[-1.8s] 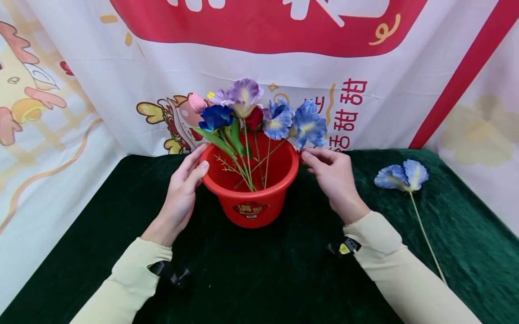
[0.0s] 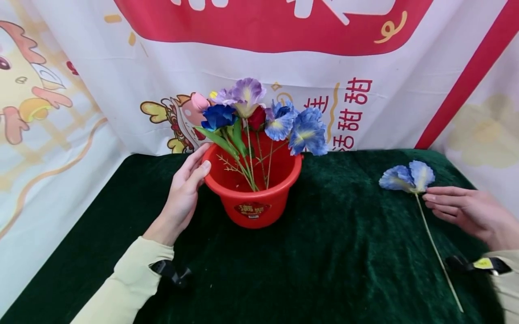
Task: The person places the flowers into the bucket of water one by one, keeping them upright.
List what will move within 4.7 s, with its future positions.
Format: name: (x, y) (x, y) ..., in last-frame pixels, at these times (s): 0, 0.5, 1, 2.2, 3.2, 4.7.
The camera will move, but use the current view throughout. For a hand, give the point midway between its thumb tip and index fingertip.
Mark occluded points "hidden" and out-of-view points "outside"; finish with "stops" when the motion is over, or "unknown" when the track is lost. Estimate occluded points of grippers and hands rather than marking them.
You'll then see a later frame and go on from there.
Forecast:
blue iris flower with long stem: (414, 187) (414, 187) (412, 188) (384, 159) (377, 105) (321, 136)
right hand: (424, 193) (417, 203) (411, 206) (381, 174) (356, 113) (306, 142)

